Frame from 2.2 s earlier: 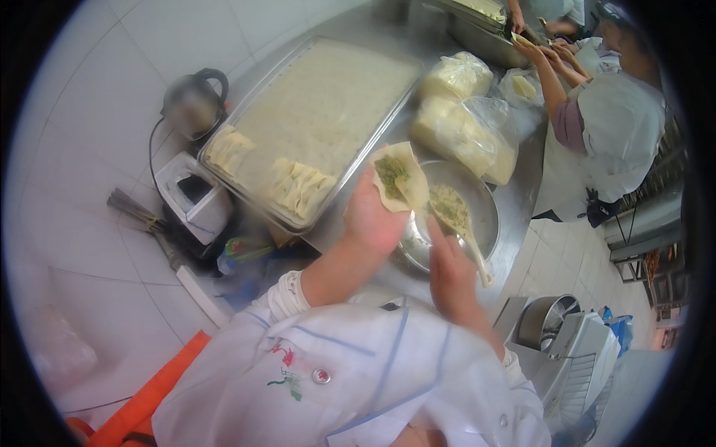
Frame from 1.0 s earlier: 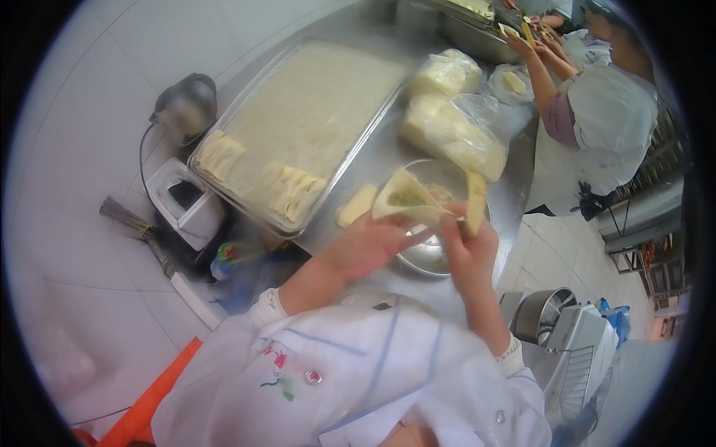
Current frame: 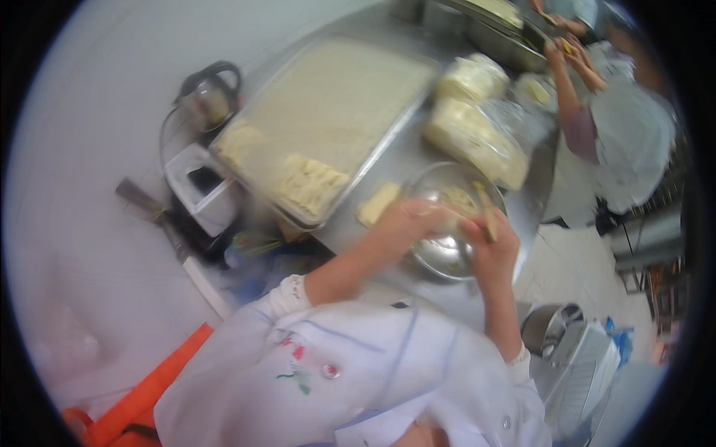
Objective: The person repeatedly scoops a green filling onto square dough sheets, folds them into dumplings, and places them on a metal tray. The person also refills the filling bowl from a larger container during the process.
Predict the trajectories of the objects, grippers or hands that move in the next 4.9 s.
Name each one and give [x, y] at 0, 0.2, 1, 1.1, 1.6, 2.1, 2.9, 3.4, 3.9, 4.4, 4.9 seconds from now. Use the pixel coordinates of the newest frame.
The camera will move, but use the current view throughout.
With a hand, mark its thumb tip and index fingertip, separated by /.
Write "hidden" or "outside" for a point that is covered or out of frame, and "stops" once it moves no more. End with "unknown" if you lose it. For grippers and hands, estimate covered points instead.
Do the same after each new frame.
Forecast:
dough wrapper dumpling with green filling: [444, 216] [446, 215] [348, 195] [337, 192] [274, 154] [268, 158] stops
flat bamboo filling spatula: [487, 210] [487, 200] [345, 138] [335, 139] [329, 118] [345, 114] [357, 118] [375, 122] [381, 130] [395, 140] [418, 158]
left hand: [445, 213]/[457, 212] [426, 203]/[450, 207] [327, 202]/[343, 173] [327, 209]/[343, 181] [276, 163]/[273, 154] [254, 153]/[244, 139] [244, 142]/[240, 135] [248, 141]/[244, 130] [277, 165]/[273, 154] [272, 139]/[265, 128] [265, 139]/[256, 127]
right hand: [469, 224]/[471, 224] [475, 219]/[470, 220] [380, 190]/[384, 181] [370, 191]/[372, 180] [391, 160]/[384, 158] [410, 160]/[403, 156] [422, 167]/[414, 163] [433, 172]/[425, 168] [435, 180]/[429, 174] [444, 189]/[437, 183] [457, 206]/[451, 199]

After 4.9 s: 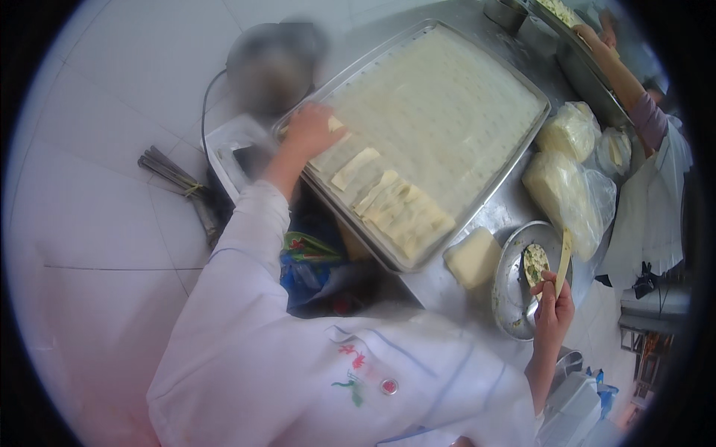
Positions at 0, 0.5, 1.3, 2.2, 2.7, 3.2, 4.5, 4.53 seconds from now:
flat bamboo filling spatula: [563, 264] [553, 262] [572, 336] [538, 312] [540, 320] stops
round stainless steel bowl: [531, 279] [531, 279] [531, 279] [542, 271] [608, 291] [636, 274] hidden hidden
white plastic rice paddle: [536, 268] [536, 268] [536, 268] [536, 268] [555, 227] [585, 217] [663, 339] [663, 339]
left hand: [343, 132]/[332, 112] [392, 187]/[381, 168] [481, 274]/[477, 267] [459, 269]/[465, 252] [535, 297]/[538, 271] [591, 266]/[591, 249] unknown
right hand: [550, 284]/[545, 275] [539, 286]/[535, 277] [559, 329]/[563, 324] [529, 320]/[534, 309] [626, 317]/[627, 295] [632, 304]/[636, 288] unknown

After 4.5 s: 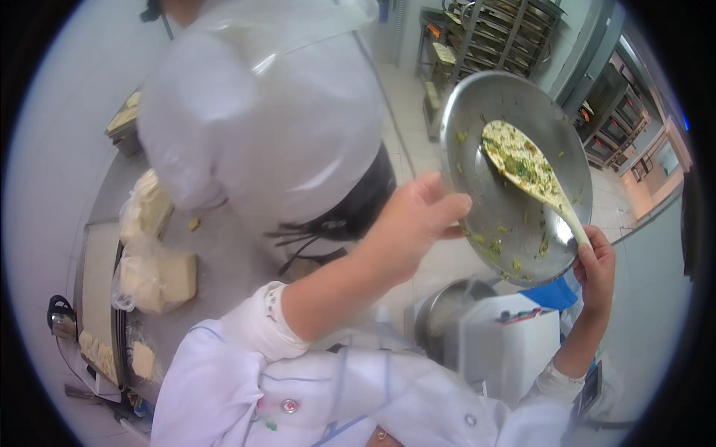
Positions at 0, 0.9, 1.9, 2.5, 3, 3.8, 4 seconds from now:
round stainless steel bowl: [516, 179] [514, 157] [523, 161] [511, 160] [522, 170] [518, 244] [490, 247]
white plastic rice paddle: [535, 177] [505, 146] [478, 153] [471, 166] [469, 152] [511, 44] [368, 61]
left hand: [473, 196]/[477, 187] [514, 191]/[506, 183] [534, 217]/[524, 208] [541, 213]/[527, 206] [527, 221]/[508, 212] [499, 288]/[482, 276] [481, 293]/[457, 284]
right hand: [583, 244]/[576, 231] [558, 187]/[550, 178] [534, 159]/[530, 160] [520, 145]/[518, 149] [521, 147]/[512, 151] [554, 132]/[536, 132] [437, 64]/[423, 64]

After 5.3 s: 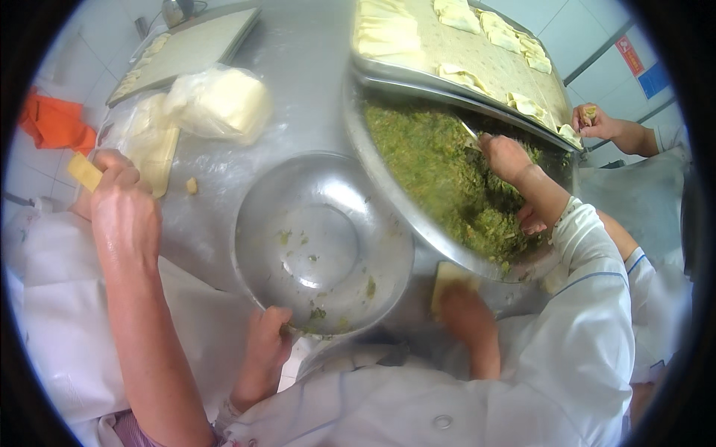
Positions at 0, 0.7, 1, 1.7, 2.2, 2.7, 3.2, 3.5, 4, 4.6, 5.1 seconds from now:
round stainless steel bowl: [322, 244] [325, 241] [326, 233] [338, 246] [335, 240] [324, 240] [325, 232] [325, 228] [328, 231] [328, 230] [335, 247]
white plastic rice paddle: [471, 133] [461, 170] [486, 195] [418, 220] [480, 119] [454, 110] [454, 141] [441, 125] [458, 157] [455, 166] [474, 158]
left hand: [285, 315]/[291, 312] [288, 302]/[297, 277] [284, 295]/[288, 275] [296, 297]/[309, 277] [289, 309]/[296, 284] [283, 324]/[290, 300] [291, 304]/[297, 287] [295, 298]/[298, 289] [291, 298]/[299, 282] [285, 294]/[296, 274] [305, 297]/[318, 274]
right hand: [486, 147]/[487, 147] [467, 177]/[472, 184] [494, 213]/[493, 199] [507, 308]/[494, 259] [490, 141]/[490, 130] [460, 111]/[458, 92] [469, 155]/[473, 155] [444, 128]/[449, 132] [464, 158]/[470, 167] [460, 161]/[465, 171] [496, 203]/[504, 205]

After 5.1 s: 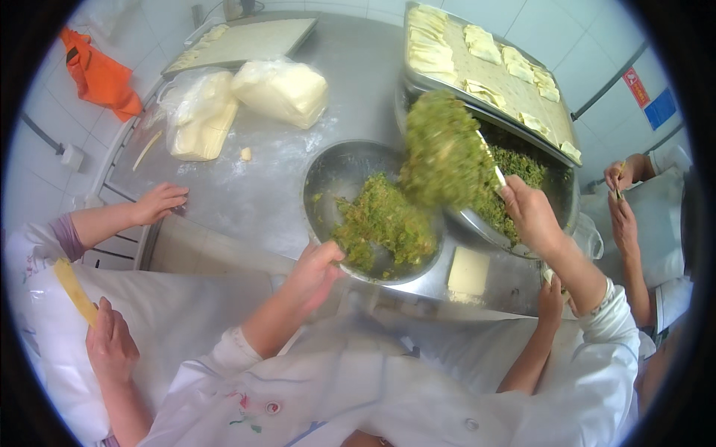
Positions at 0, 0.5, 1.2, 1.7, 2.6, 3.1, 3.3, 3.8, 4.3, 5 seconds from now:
round stainless steel bowl: [374, 212] [373, 210] [364, 199] [369, 216] [372, 208] [377, 210] [376, 210] [311, 222] [183, 182] [117, 151]
white plastic rice paddle: [487, 156] [397, 194] [435, 159] [468, 176] [485, 170] [430, 177] [438, 164] [348, 190] [173, 161] [105, 115]
left hand: [343, 251]/[356, 235] [339, 243]/[344, 235] [324, 245]/[326, 240] [321, 263]/[332, 240] [315, 257]/[323, 239] [339, 251]/[346, 236] [337, 254]/[348, 236] [270, 280]/[265, 283] [157, 261]/[156, 218] [98, 214]/[97, 187]
right hand: [503, 191]/[509, 196] [459, 257]/[439, 215] [493, 228]/[480, 189] [489, 197]/[489, 200] [505, 201]/[496, 195] [484, 243]/[472, 202] [487, 227]/[478, 197] [398, 267]/[379, 221] [251, 232]/[222, 190] [132, 158]/[127, 132]

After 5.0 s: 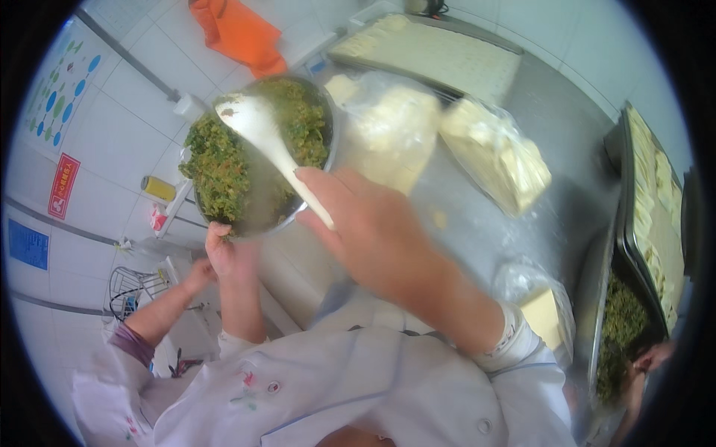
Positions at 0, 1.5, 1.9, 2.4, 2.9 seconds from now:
flat bamboo filling spatula: [292, 146] [292, 146] [368, 129] [327, 141] [283, 157]
round stainless steel bowl: [260, 155] [275, 115] [289, 134] [298, 138] [300, 138]
white plastic rice paddle: [266, 140] [274, 116] [300, 145] [317, 155] [317, 155]
left hand: [224, 229]/[225, 191] [230, 124]/[243, 118] [255, 136]/[257, 137] [264, 136]/[270, 148] [265, 125]/[284, 128]
right hand: [313, 221]/[308, 180] [301, 128]/[307, 120] [362, 149]/[380, 145] [280, 162]/[289, 161] [273, 174]/[288, 149]

